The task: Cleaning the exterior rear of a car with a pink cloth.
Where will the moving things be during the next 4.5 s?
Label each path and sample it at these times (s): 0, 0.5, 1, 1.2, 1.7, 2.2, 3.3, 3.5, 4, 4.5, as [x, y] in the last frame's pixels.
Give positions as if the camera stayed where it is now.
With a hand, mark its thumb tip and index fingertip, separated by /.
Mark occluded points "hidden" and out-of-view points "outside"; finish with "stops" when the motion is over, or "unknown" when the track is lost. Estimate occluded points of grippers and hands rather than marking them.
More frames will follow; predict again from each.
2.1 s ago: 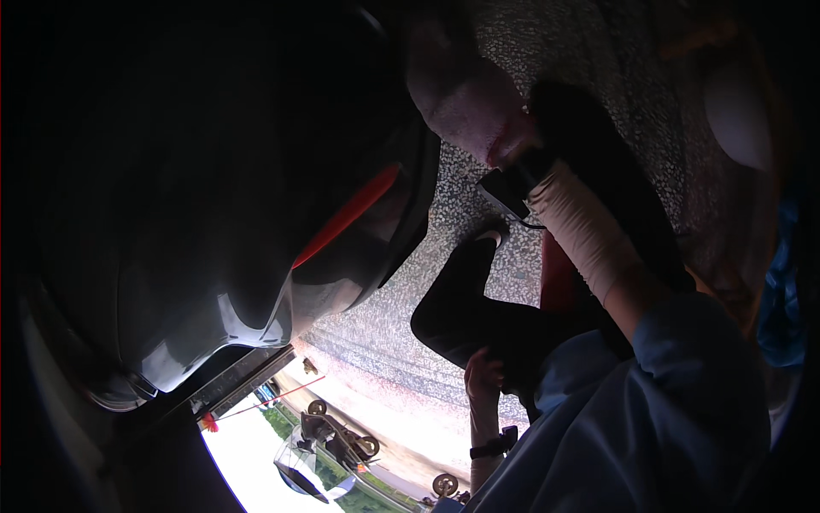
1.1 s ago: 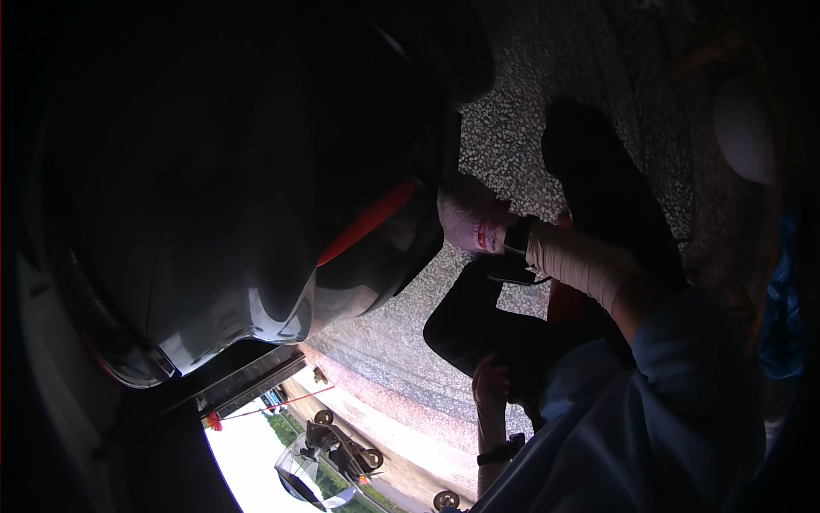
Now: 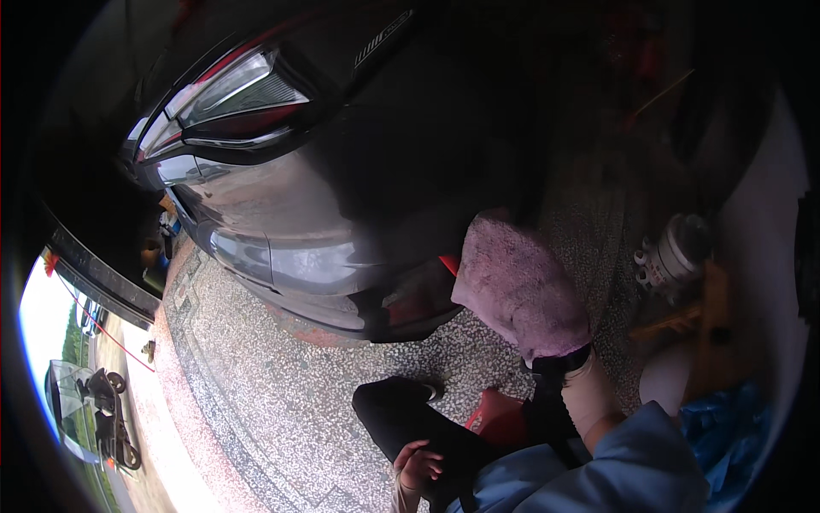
pink cleaning cloth: [519, 285] [548, 215] [430, 204] [436, 234] [392, 262] [461, 279] [520, 329] [532, 328] [493, 356] [475, 366]
left hand: [413, 450]/[427, 441] [421, 452]/[432, 440] [428, 451]/[436, 440] [430, 448]/[438, 438] [429, 451]/[436, 441] [425, 454]/[431, 443] [477, 369]/[485, 360] [463, 371]/[479, 357] [417, 370]/[438, 353] [428, 374]/[438, 361]
right hand: [514, 285]/[509, 253] [543, 233]/[553, 193] [418, 218]/[409, 185] [422, 253]/[410, 212] [390, 289]/[370, 254] [475, 269]/[474, 226] [558, 318]/[551, 286] [589, 273]/[577, 266] [547, 332]/[534, 323] [532, 357]/[521, 352]

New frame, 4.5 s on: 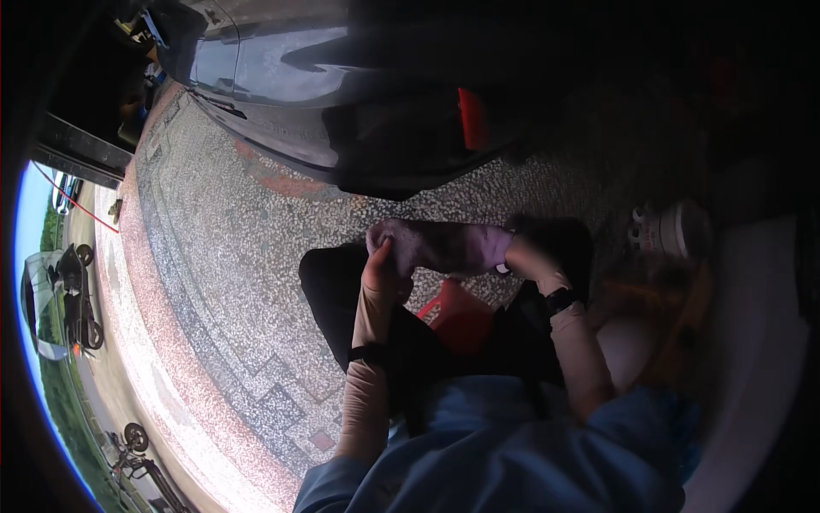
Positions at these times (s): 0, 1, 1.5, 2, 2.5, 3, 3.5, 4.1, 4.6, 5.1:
pink cleaning cloth: [443, 246] [433, 241] [445, 234] [446, 238] [454, 249] [449, 254] [440, 241] [443, 228] [437, 231] [433, 226]
left hand: [387, 242]/[402, 230] [367, 236]/[374, 230] [394, 238]/[394, 234] [390, 245]/[389, 238] [397, 262]/[395, 258] [397, 255]/[394, 251] [381, 259]/[379, 248] [374, 251]/[368, 240] [369, 220]/[374, 214] [365, 218]/[370, 210]
right hand: [509, 255]/[498, 245] [498, 218]/[492, 215] [509, 223]/[504, 218] [514, 220]/[506, 217] [511, 222]/[505, 217] [507, 231]/[499, 229] [509, 224]/[499, 218] [516, 225]/[511, 217] [506, 219]/[506, 214] [506, 221]/[500, 215]

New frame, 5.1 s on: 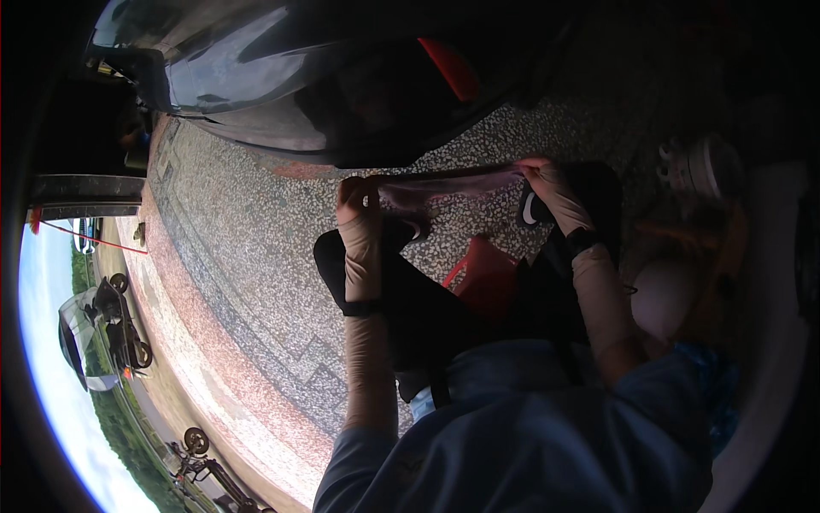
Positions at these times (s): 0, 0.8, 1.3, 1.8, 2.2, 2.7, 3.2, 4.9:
pink cleaning cloth: [446, 186] [449, 189] [447, 181] [452, 188] [462, 189] [458, 194] [473, 214] [465, 190]
left hand: [372, 189]/[375, 180] [373, 188]/[379, 182] [372, 188]/[377, 182] [377, 195]/[373, 192] [383, 211]/[389, 203] [393, 192]/[391, 188] [484, 215]/[485, 218] [421, 188]/[425, 181]
right hand: [525, 170]/[518, 165] [520, 168]/[519, 166] [522, 163]/[519, 161] [530, 165]/[529, 153] [531, 163]/[527, 148] [521, 165]/[515, 160] [482, 221]/[478, 226] [505, 182]/[502, 169]

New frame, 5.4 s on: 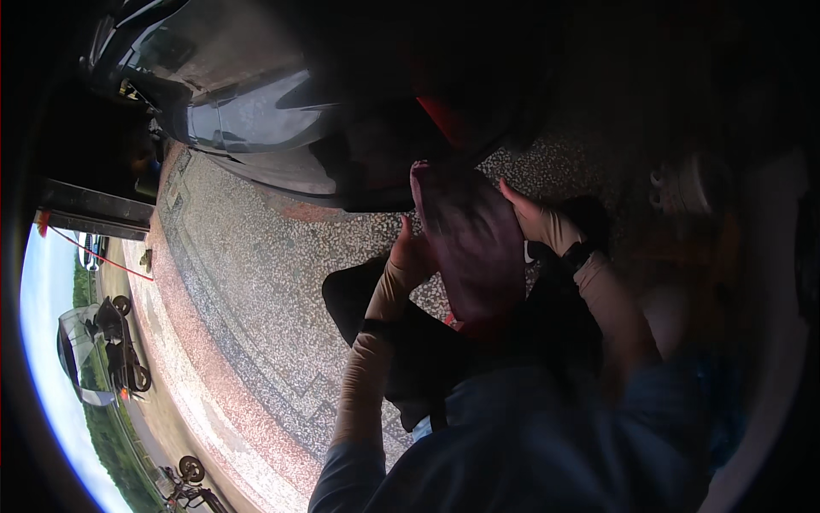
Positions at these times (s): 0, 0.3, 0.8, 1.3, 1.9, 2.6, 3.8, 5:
pink cleaning cloth: [470, 237] [481, 256] [471, 247] [461, 230] [445, 215] [427, 203] [221, 139] [213, 124]
left hand: [412, 205]/[463, 214] [442, 258]/[457, 252] [441, 249]/[442, 241] [431, 235]/[431, 234] [391, 218]/[387, 198] [349, 189]/[344, 176] [236, 123]/[201, 117] [208, 113]/[171, 118]
right hand: [513, 182]/[488, 185] [512, 225]/[489, 225] [499, 236]/[487, 217] [493, 212]/[483, 195] [494, 164]/[478, 154] [488, 125]/[472, 106] [499, 163]/[490, 144] [497, 208]/[492, 199]

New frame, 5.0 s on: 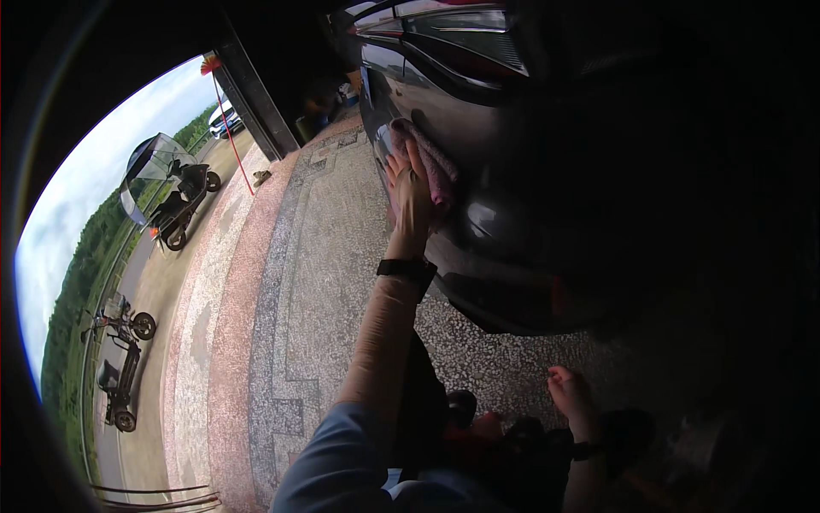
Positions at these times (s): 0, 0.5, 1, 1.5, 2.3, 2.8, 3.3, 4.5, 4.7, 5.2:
pink cleaning cloth: [423, 173] [468, 181] [493, 155] [447, 182] [457, 220] [457, 225] [454, 222] [438, 214] [434, 227] [460, 256]
left hand: [425, 162]/[399, 139] [525, 173]/[454, 135] [541, 214]/[560, 163] [490, 199]/[450, 144] [509, 254]/[475, 193] [491, 230]/[472, 178] [484, 216]/[455, 168] [451, 198]/[421, 171] [445, 207]/[413, 190] [463, 233]/[434, 222]
right hand: [551, 380]/[552, 371] [536, 392]/[538, 381] [540, 391]/[544, 380] [537, 394]/[542, 382] [539, 394]/[544, 382] [542, 395]/[546, 384] [544, 396]/[548, 384] [555, 395]/[556, 382] [558, 390]/[557, 379] [565, 388]/[564, 376]

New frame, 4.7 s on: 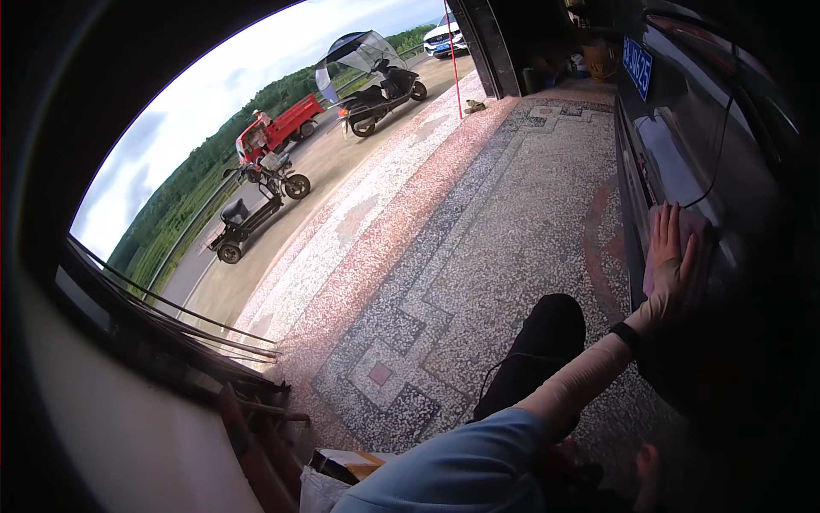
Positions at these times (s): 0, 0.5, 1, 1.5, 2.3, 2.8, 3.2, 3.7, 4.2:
pink cleaning cloth: [675, 253] [675, 291] [693, 277] [686, 228] [652, 283] [656, 305] [661, 332] [668, 350] [672, 342]
left hand: [693, 241]/[673, 207] [689, 272]/[670, 246] [705, 347]/[727, 340] [682, 276]/[703, 252] [655, 268]/[649, 244] [666, 293]/[651, 267] [688, 342]/[673, 315] [681, 389]/[701, 384] [663, 364]/[678, 365]
right hand: [638, 459]/[644, 449] [643, 461]/[649, 450] [633, 455]/[641, 447] [631, 453]/[639, 445] [629, 454]/[639, 445] [624, 448]/[635, 436] [598, 450]/[606, 438] [605, 453]/[612, 446] [608, 452]/[616, 446]

